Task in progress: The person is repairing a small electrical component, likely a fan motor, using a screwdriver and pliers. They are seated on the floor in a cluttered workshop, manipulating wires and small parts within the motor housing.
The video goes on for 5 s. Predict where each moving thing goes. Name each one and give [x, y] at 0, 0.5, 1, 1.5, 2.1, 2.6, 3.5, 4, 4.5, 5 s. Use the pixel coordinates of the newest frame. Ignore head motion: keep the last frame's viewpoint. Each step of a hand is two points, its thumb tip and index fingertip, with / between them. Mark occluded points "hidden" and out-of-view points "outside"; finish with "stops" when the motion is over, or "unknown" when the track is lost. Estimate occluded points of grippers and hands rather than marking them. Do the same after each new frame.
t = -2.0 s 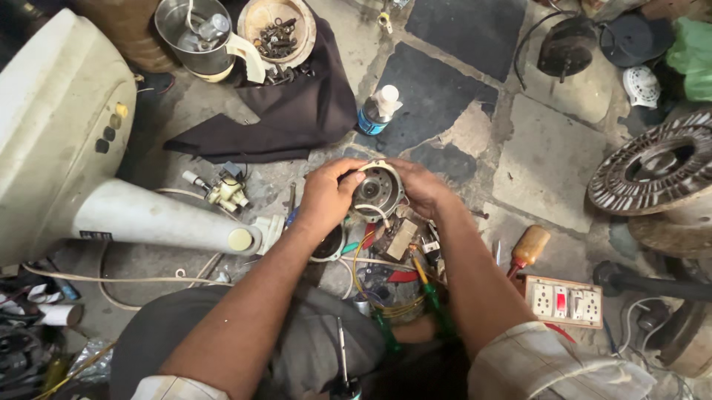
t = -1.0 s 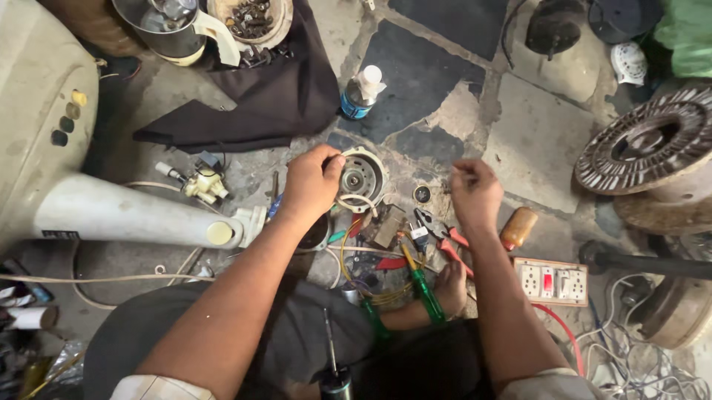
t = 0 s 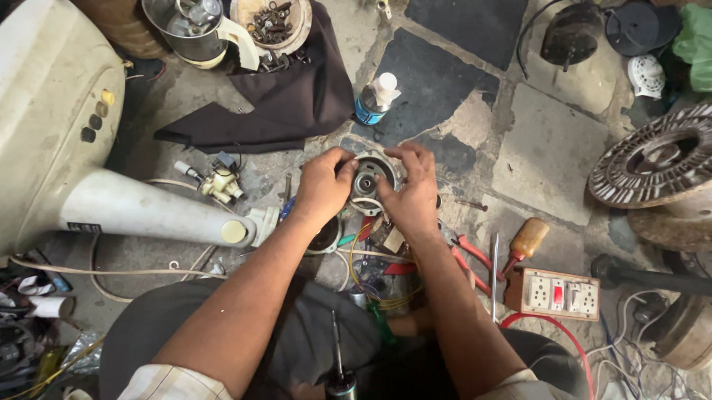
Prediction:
brass bearing retainer ring: hidden hidden [436, 205] [426, 177] [354, 131] [387, 163] [327, 109] [328, 107] [357, 176] [363, 188]
small dark washer: hidden hidden hidden hidden hidden [414, 204] [360, 185] [357, 185] hidden hidden
left hand: [354, 162]/[353, 161] [358, 163]/[356, 161] [364, 157]/[357, 150] [422, 193]/[421, 173] [361, 133]/[355, 137] [394, 174]/[395, 130] [339, 118]/[324, 97] [340, 119]/[326, 97] [355, 193]/[357, 164] [356, 203]/[374, 181]
right hand: [380, 179]/[390, 154] [387, 175]/[395, 163] [441, 203]/[446, 195] [435, 187]/[440, 179] [464, 167]/[471, 153] [428, 195]/[413, 174] [369, 178]/[365, 165] [367, 193]/[363, 173] [428, 204]/[431, 179] [451, 212]/[457, 194]

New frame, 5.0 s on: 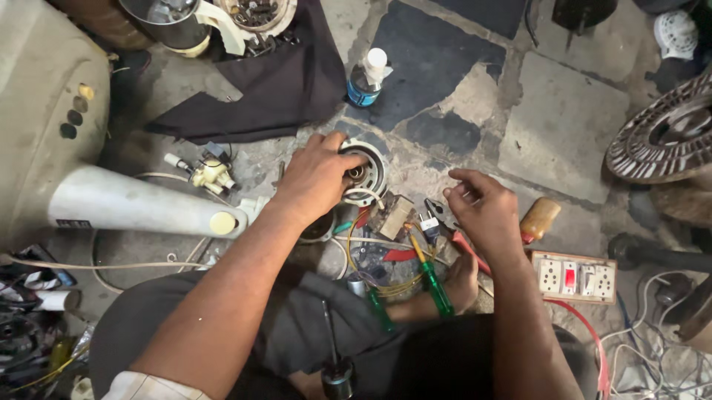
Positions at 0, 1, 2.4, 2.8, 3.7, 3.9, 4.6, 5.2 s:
brass bearing retainer ring: [355, 171] [346, 176] [351, 180] [350, 171] [351, 166] [353, 166] [358, 152] [430, 137]
left hand: [347, 187]/[365, 164] [326, 169]/[330, 152] [331, 168]/[337, 148] [336, 158]/[341, 140] [328, 160]/[320, 143] [331, 161]/[322, 143] [328, 160]/[321, 145] [331, 158]/[328, 148]
right hand: [448, 193]/[454, 174] [356, 187]/[346, 163] [365, 186]/[360, 167] [350, 210]/[358, 188] [405, 177]/[398, 161] [365, 178]/[354, 148] [368, 167]/[361, 139] [426, 148]/[440, 134]

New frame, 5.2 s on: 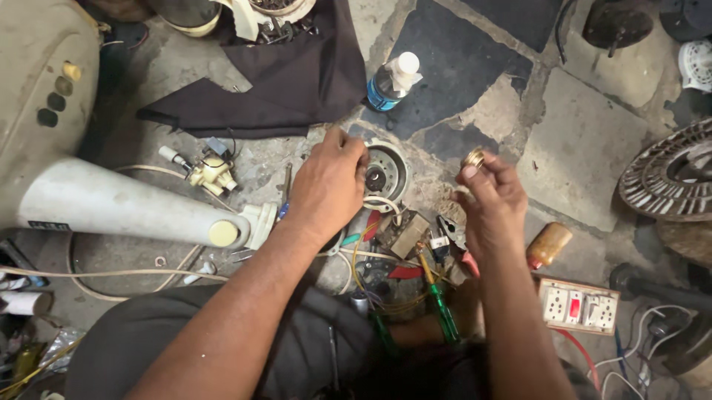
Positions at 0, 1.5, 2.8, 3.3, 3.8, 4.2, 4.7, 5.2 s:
brass bearing retainer ring: [474, 159] [483, 153] [373, 183] [378, 183] [374, 186] [374, 186] [375, 183] [374, 179]
left hand: [363, 169]/[361, 157] [376, 169]/[378, 160] [353, 157]/[353, 152] [354, 157]/[355, 152] [356, 158]/[355, 154] [356, 157]/[355, 153] [363, 188]/[356, 158] [360, 182]/[356, 156]
right hand: [469, 171]/[483, 156] [479, 164]/[492, 151] [379, 202]/[370, 170] [383, 197]/[369, 172] [388, 187]/[369, 175] [387, 192]/[384, 181] [386, 196]/[376, 175] [408, 173]/[400, 145]

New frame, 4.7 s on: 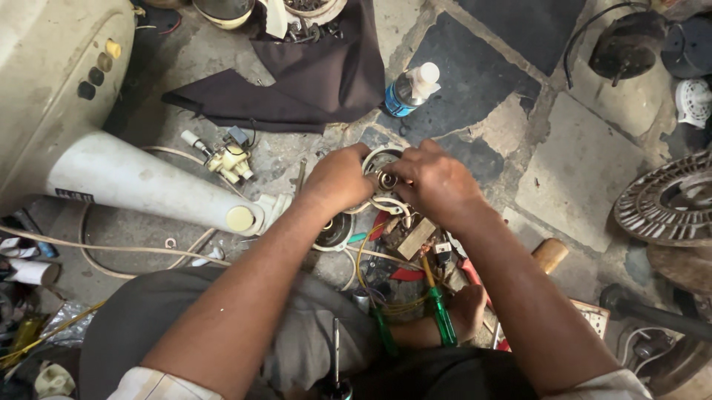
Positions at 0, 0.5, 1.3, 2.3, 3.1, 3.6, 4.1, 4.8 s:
left hand: [375, 183]/[369, 156] [371, 178]/[367, 153] [374, 179]/[370, 158] [380, 176]/[373, 151] [388, 176]/[377, 156] [381, 167]/[373, 163] [386, 168]/[376, 160] [390, 179]/[386, 158]
right hand: [397, 192]/[388, 171] [418, 171]/[413, 143] [386, 175]/[389, 157] [381, 173]/[399, 151] [399, 180]/[400, 163] [394, 183]/[397, 165] [388, 179]/[398, 167] [401, 175]/[410, 162]

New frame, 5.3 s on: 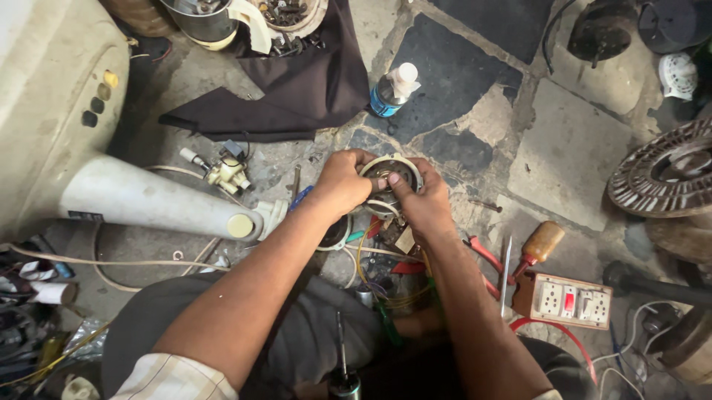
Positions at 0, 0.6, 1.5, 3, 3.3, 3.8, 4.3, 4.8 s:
left hand: [387, 182]/[383, 166] [387, 185]/[384, 167] [378, 186]/[364, 151] [367, 179]/[365, 163] [379, 188]/[366, 163] [380, 186]/[371, 161] stops
right hand: [390, 175]/[394, 164] [394, 168]/[393, 168] [395, 173]/[394, 166] [413, 176]/[404, 161] [423, 177]/[418, 153] [444, 257]/[444, 244] [451, 250]/[461, 229] [395, 218]/[389, 199]

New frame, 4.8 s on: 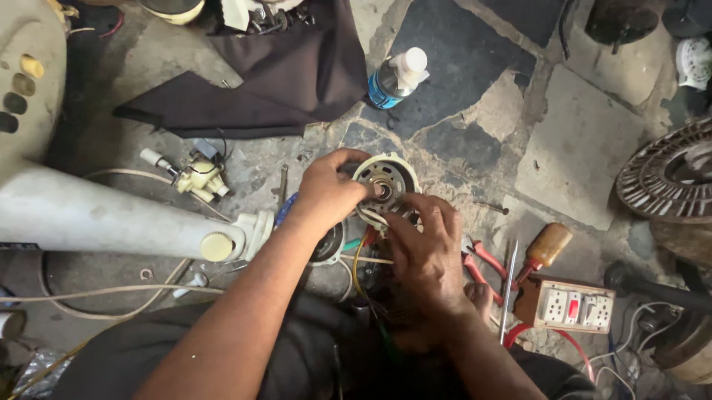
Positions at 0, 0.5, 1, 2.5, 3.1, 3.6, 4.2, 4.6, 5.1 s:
round metal motor end cover: [385, 189] [387, 195] [386, 195] [404, 193] [402, 195] [400, 199] [396, 199] [391, 196] [390, 194]
brass bearing retainer ring: [382, 190] [383, 196] [383, 196] [401, 193] [399, 194] [396, 197] [392, 198] stops
green screwdriver with yellow shaft: [430, 305] [430, 305] [430, 305] [446, 191] [429, 183] [444, 184] [441, 148] [442, 159] [436, 192]
left hand: [378, 194]/[370, 164] [382, 197]/[370, 164] [382, 199]/[374, 166] [396, 196]/[384, 159] [394, 196]/[386, 160] [394, 200]/[383, 161] [389, 202]/[377, 160] [386, 200]/[375, 156] [385, 198]/[373, 154]
right hand: [395, 237]/[388, 216] [419, 184]/[432, 159] [392, 179]/[400, 162] [458, 204]/[444, 184] [440, 194]/[428, 179] [448, 194]/[439, 179] [443, 152]/[437, 150] [443, 167]/[435, 155] [430, 202]/[428, 189]

